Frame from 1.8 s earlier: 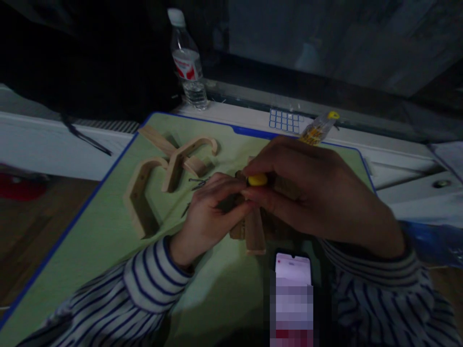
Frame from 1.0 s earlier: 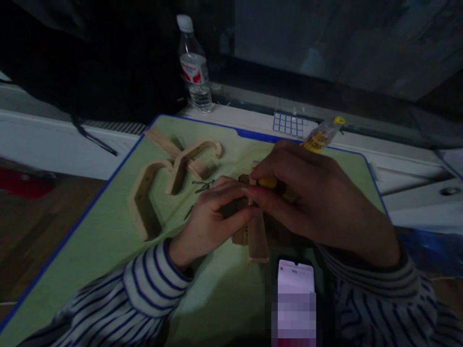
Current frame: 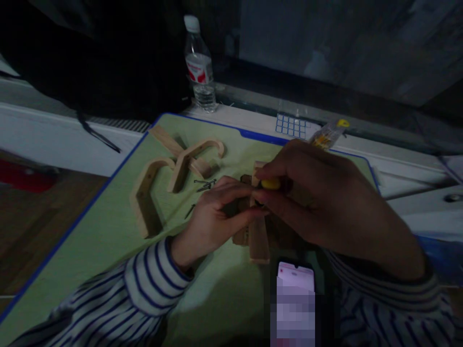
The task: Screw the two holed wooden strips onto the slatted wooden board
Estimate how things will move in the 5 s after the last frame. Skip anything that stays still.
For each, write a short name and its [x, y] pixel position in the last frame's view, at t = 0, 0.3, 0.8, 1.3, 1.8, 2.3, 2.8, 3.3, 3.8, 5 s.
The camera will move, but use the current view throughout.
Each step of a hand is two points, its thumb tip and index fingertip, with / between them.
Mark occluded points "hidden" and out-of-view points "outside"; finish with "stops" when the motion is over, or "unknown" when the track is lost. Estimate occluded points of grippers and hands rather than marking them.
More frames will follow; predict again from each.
yellow and black screwdriver: [269, 186] [265, 193] [270, 187] [263, 191] [270, 182] [269, 188] [270, 183] [272, 186] [272, 184] [352, 263]
left hand: [261, 208]/[263, 199] [261, 205]/[263, 199] [260, 207]/[262, 208] [259, 205]/[258, 195] [259, 205]/[266, 199] [260, 206]/[262, 196] [259, 205]/[259, 194] [259, 205]/[264, 195] [256, 204]/[266, 195] [245, 235]/[245, 207]
right hand: [262, 196]/[260, 186] [271, 205]/[255, 190] [265, 195]/[263, 188] [276, 199]/[245, 186] [273, 191]/[262, 185] [269, 198]/[248, 185] [260, 198]/[259, 185] [266, 192]/[263, 187] [263, 194]/[265, 187] [363, 287]/[361, 268]

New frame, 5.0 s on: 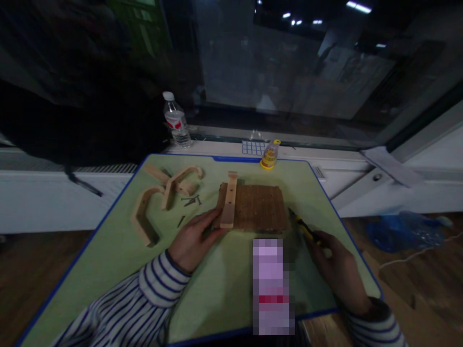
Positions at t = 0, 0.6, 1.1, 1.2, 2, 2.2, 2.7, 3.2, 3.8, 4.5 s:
curved wooden strip with two holes: [176, 178] [176, 178] [176, 178] [173, 181] [205, 184] [252, 202] [269, 206] [258, 202] [245, 207] [243, 206]
left hand: [225, 229]/[223, 211] [206, 230]/[206, 221] [165, 211]/[159, 207] [171, 204]/[164, 196] [197, 213]/[195, 228] [236, 235]/[235, 249] [227, 237]/[223, 223] [221, 191]/[224, 192] [224, 199]/[230, 191] [226, 212]/[226, 188]
right hand: [315, 245]/[315, 234] [286, 237]/[278, 220] [284, 235]/[271, 222] [283, 233]/[268, 221] [275, 223]/[271, 208] [272, 204]/[282, 170] [274, 186]/[275, 185] [256, 180]/[260, 185] [245, 185]/[245, 186] [245, 185]/[238, 180]

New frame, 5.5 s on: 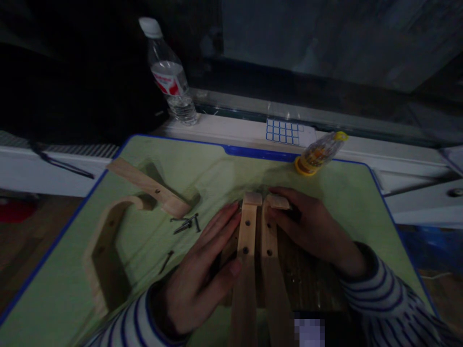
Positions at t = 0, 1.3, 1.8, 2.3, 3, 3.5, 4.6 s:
curved wooden strip with two holes: [270, 251] [269, 255] [268, 254] [269, 252] [272, 260] stops
left hand: [236, 260]/[244, 218] [233, 260]/[240, 219] [233, 262]/[240, 219] [227, 250]/[236, 213] [150, 248]/[168, 225] [168, 227]/[174, 221] [164, 245]/[168, 240]
right hand: [273, 213]/[267, 194] [274, 212]/[266, 200] [273, 213]/[267, 196] [277, 222]/[283, 183] [345, 280]/[328, 247] [323, 308]/[304, 270] [322, 297]/[307, 269]

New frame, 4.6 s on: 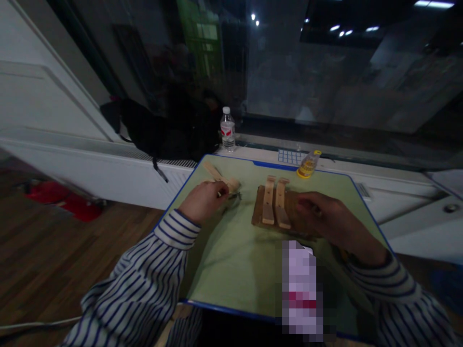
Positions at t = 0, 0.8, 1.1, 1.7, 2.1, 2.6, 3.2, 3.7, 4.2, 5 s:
left hand: [229, 195]/[228, 197] [280, 192]/[280, 196] [288, 190]/[289, 192] [266, 196]/[273, 196] [266, 197]/[275, 195] [268, 200]/[277, 200] [269, 200]/[276, 200] [269, 200]/[275, 205] stops
right hand: [302, 209]/[296, 202] [289, 203]/[282, 198] [290, 199]/[283, 194] [303, 198]/[296, 189] [294, 193]/[291, 191] [286, 195]/[282, 193] [284, 196]/[278, 196] [283, 197]/[277, 197] [284, 197]/[278, 198] [283, 199]/[279, 195]

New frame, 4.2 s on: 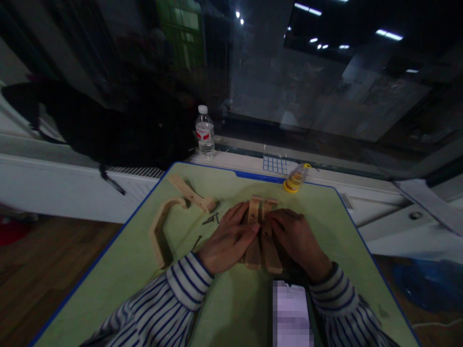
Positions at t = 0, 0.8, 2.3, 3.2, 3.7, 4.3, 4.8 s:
yellow and black screwdriver: hidden hidden [331, 261] [358, 219] [297, 198] [291, 201] [290, 201]
left hand: [255, 228]/[262, 228] [257, 228]/[261, 229] [278, 215]/[275, 207] [283, 201]/[277, 199] [262, 212]/[263, 213] [262, 217]/[267, 217] [264, 215]/[268, 216]
right hand: [272, 220]/[265, 221] [271, 223]/[267, 217] [341, 282]/[338, 273] [363, 213]/[360, 208] [301, 195]/[304, 181] [293, 201]/[296, 188] [291, 201]/[294, 189]

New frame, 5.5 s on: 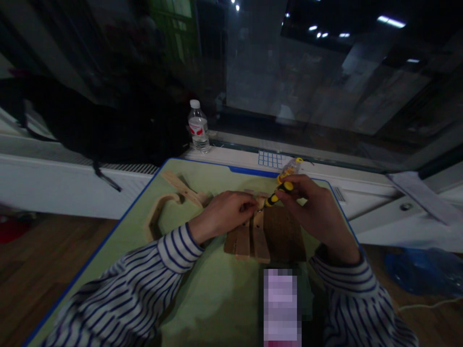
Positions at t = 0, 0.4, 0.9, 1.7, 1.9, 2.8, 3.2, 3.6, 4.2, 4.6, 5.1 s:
left hand: [255, 208]/[258, 210] [254, 209]/[258, 210] [257, 204]/[259, 206] [271, 204]/[272, 198] stops
right hand: [278, 196]/[281, 183] [278, 196]/[280, 184] [277, 196]/[278, 185] [273, 196]/[277, 184] [273, 196]/[276, 182] [275, 196]/[271, 178] stops

